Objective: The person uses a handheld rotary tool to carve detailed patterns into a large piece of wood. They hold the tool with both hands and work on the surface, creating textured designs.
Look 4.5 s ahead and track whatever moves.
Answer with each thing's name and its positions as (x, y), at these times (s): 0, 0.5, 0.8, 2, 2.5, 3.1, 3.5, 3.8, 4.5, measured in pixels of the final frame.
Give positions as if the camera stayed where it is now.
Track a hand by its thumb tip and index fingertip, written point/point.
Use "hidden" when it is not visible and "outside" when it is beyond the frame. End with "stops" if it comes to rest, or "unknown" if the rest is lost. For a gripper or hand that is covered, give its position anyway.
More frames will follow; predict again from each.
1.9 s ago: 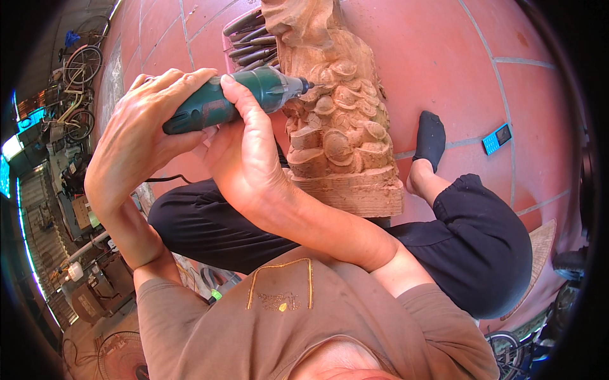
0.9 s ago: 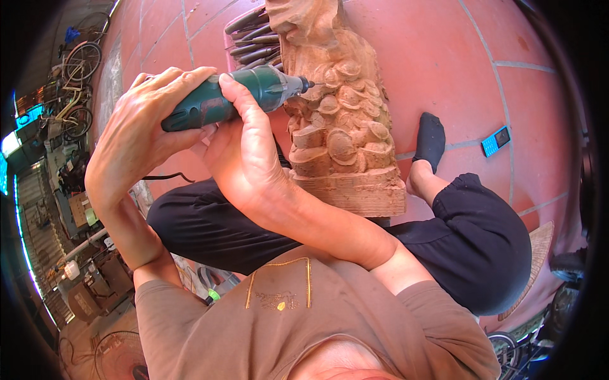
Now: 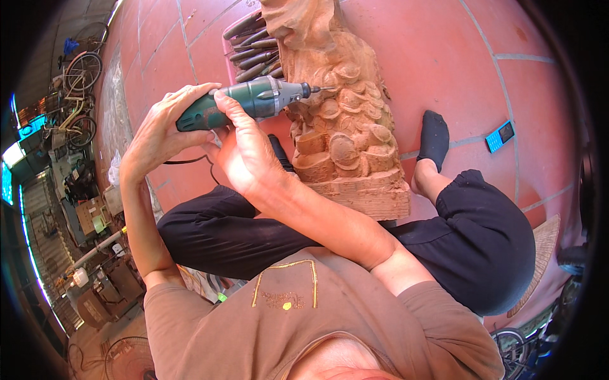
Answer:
green handheld rotary tool: (244, 101) (244, 99) (244, 96) (244, 100) (253, 79) (296, 54) (312, 48) (320, 44) (321, 47)
left hand: (210, 141)/(217, 85) (211, 139)/(219, 83) (211, 136)/(218, 80) (211, 137)/(220, 82) (207, 118)/(222, 53) (240, 70)/(277, 14) (262, 60)/(299, 12) (282, 51)/(313, 10) (273, 58)/(319, 8)
right hand: (222, 96)/(220, 94) (222, 93)/(221, 91) (219, 92)/(224, 87) (221, 94)/(222, 89) (231, 65)/(227, 66) (300, 32)/(275, 27) (327, 23)/(288, 9) (335, 22)/(294, 5) (340, 25)/(299, 7)

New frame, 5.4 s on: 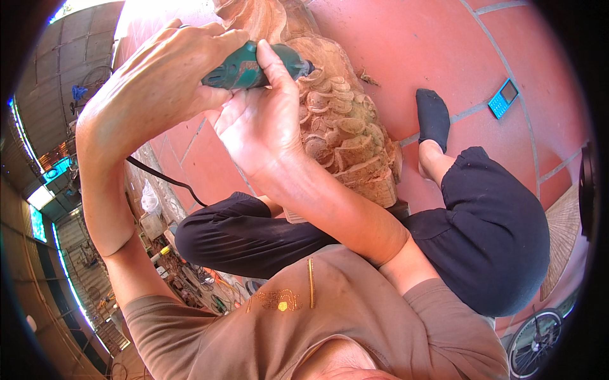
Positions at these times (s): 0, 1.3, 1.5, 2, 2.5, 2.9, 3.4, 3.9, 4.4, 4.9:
green handheld rotary tool: (257, 66) (227, 87) (222, 88) (242, 75) (242, 78) (232, 85) (220, 92) (232, 109) (248, 101) (258, 92)
left hand: (217, 91)/(245, 31) (182, 115)/(205, 58) (179, 118)/(199, 60) (199, 102)/(227, 46) (200, 106)/(225, 49) (189, 116)/(212, 57) (183, 126)/(198, 64) (196, 147)/(200, 88) (213, 132)/(219, 77) (228, 107)/(238, 70)
right hand: (264, 43)/(228, 41) (230, 65)/(197, 68) (223, 67)/(190, 70) (245, 53)/(211, 53) (245, 58)/(211, 59) (234, 65)/(203, 67) (218, 72)/(189, 74) (218, 95)/(210, 93) (241, 85)/(224, 82) (267, 71)/(237, 70)

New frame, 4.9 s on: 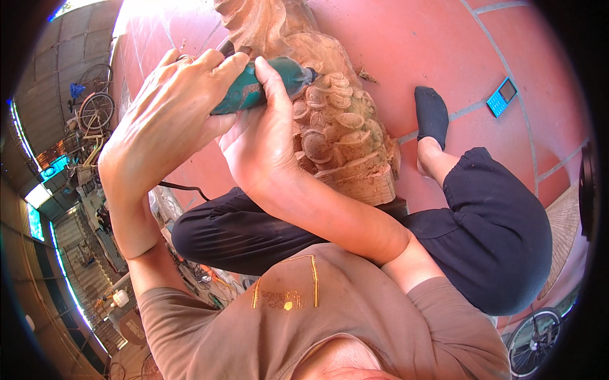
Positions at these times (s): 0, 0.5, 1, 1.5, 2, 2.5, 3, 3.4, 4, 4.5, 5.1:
green handheld rotary tool: (257, 85) (252, 90) (239, 101) (230, 114) (238, 106) (243, 96) (249, 87) stops
left hand: (227, 100)/(237, 63) (218, 117)/(231, 66) (209, 127)/(216, 78) (197, 153)/(199, 93) (203, 140)/(212, 80) (203, 130)/(218, 69) (210, 117)/(226, 58) (211, 112)/(229, 57) (212, 111)/(230, 58) (212, 115)/(230, 58) (210, 116)/(229, 61)
right hand: (267, 65)/(237, 64) (261, 66)/(227, 66) (240, 80)/(217, 80) (217, 102)/(205, 100) (231, 89)/(215, 88) (237, 80)/(220, 79) (249, 65)/(228, 66) (253, 63)/(229, 62) (253, 65)/(229, 66) stops

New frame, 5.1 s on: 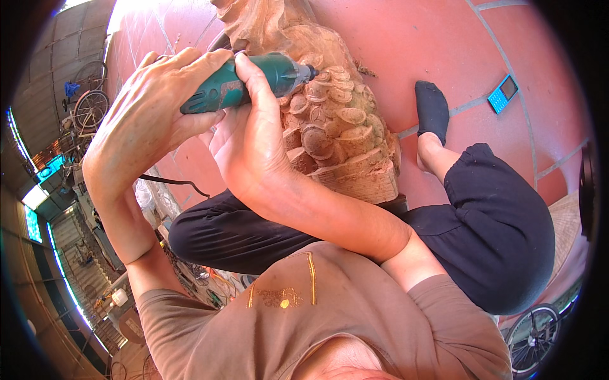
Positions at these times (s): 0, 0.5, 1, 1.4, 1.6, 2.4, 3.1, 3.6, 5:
green handheld rotary tool: (247, 81) (244, 85) (237, 91) (232, 93) (231, 94) (222, 99) (225, 99) (225, 100) (221, 116)
left hand: (206, 112)/(225, 54) (203, 117)/(220, 56) (200, 123)/(216, 63) (194, 127)/(210, 67) (193, 127)/(208, 68) (187, 137)/(195, 73) (191, 134)/(198, 74) (190, 136)/(197, 78) (185, 152)/(195, 90)
right hand: (249, 59)/(223, 60) (244, 64)/(219, 67) (237, 70)/(210, 70) (229, 74)/(205, 76) (229, 74)/(204, 76) (214, 81)/(196, 78) (218, 81)/(202, 77) (216, 85)/(202, 84) (216, 95)/(192, 97)

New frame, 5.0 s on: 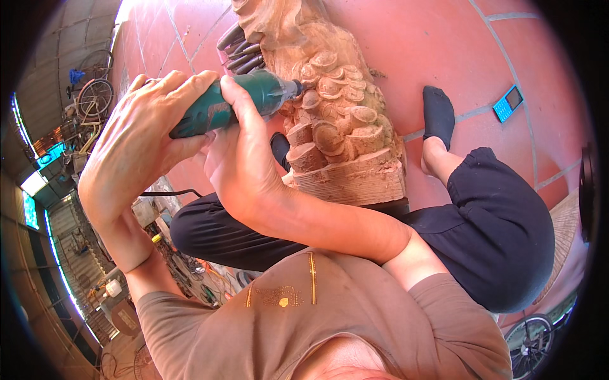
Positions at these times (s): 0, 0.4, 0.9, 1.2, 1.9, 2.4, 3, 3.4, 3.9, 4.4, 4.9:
green handheld rotary tool: (236, 101) (243, 90) (237, 96) (235, 102) (234, 108) (236, 102) (230, 108) (235, 109) (237, 108) stops
left hand: (196, 135)/(212, 73) (201, 119)/(218, 58) (202, 129)/(214, 69) (197, 136)/(210, 74) (196, 144)/(206, 86) (200, 136)/(209, 79) (199, 146)/(204, 87) (200, 149)/(204, 90) (205, 148)/(204, 87) (202, 146)/(206, 82) (200, 150)/(204, 87)
right hand: (234, 79)/(208, 79) (242, 69)/(220, 69) (238, 78)/(214, 78) (233, 83)/(210, 86) (227, 92)/(208, 94) (230, 87)/(214, 87) (222, 94)/(207, 96) (224, 97)/(209, 99) (221, 97)/(214, 95) (220, 93)/(217, 94) (216, 99)/(211, 99)

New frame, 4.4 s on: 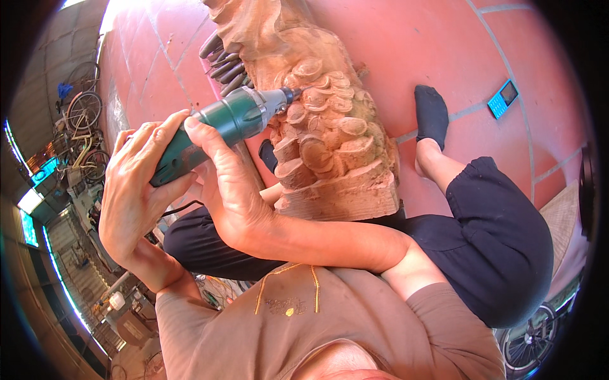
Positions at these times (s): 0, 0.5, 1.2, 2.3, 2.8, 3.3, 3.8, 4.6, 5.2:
green handheld rotary tool: (222, 127) (220, 131) (246, 107) (280, 77) (280, 77) (280, 78) (278, 79) (272, 82) (264, 88)
left hand: (186, 177)/(183, 111) (185, 181)/(182, 115) (201, 153)/(212, 80) (221, 106)/(255, 40) (227, 109)/(260, 42) (227, 108)/(262, 40) (223, 110)/(261, 42) (212, 110)/(251, 44) (207, 122)/(243, 53)
right hand: (197, 124)/(197, 119) (195, 129)/(192, 124) (233, 88)/(221, 88) (292, 45)/(254, 49) (294, 47)/(252, 50) (295, 48)/(249, 49) (292, 49)/(250, 54) (289, 54)/(242, 56) (277, 60)/(229, 58)

